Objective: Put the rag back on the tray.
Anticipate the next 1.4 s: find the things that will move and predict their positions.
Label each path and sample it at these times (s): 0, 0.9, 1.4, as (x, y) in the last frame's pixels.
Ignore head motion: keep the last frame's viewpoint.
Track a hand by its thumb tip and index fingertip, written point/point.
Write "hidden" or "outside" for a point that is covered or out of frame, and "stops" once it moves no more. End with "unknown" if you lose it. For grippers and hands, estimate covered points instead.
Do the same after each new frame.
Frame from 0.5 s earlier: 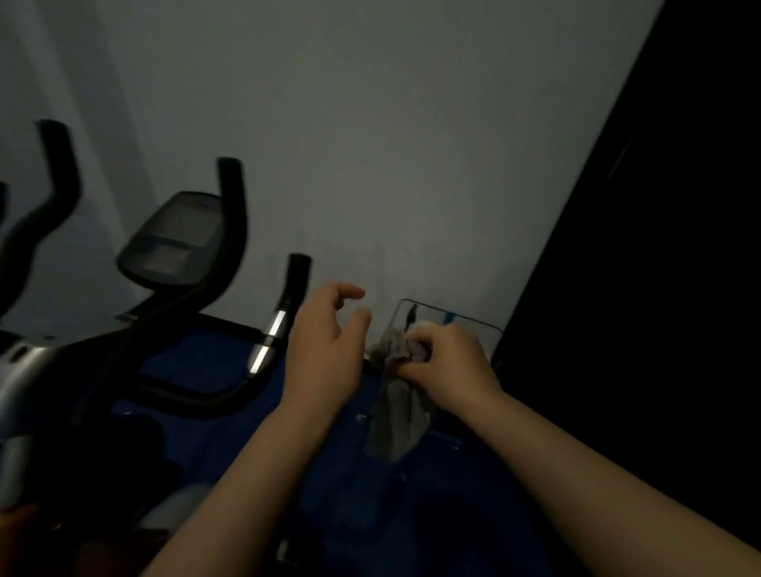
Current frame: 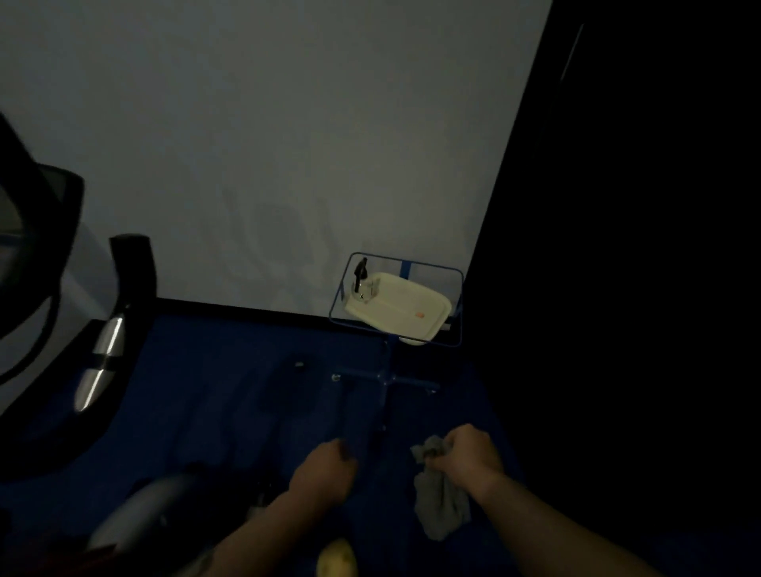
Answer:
gray rag: (439, 488) (420, 318) (403, 311)
left hand: (354, 455)/(356, 470) (382, 319)/(381, 327) (373, 307)/(375, 314)
right hand: (431, 456)/(448, 459) (417, 313)/(426, 307) (402, 305)/(405, 301)

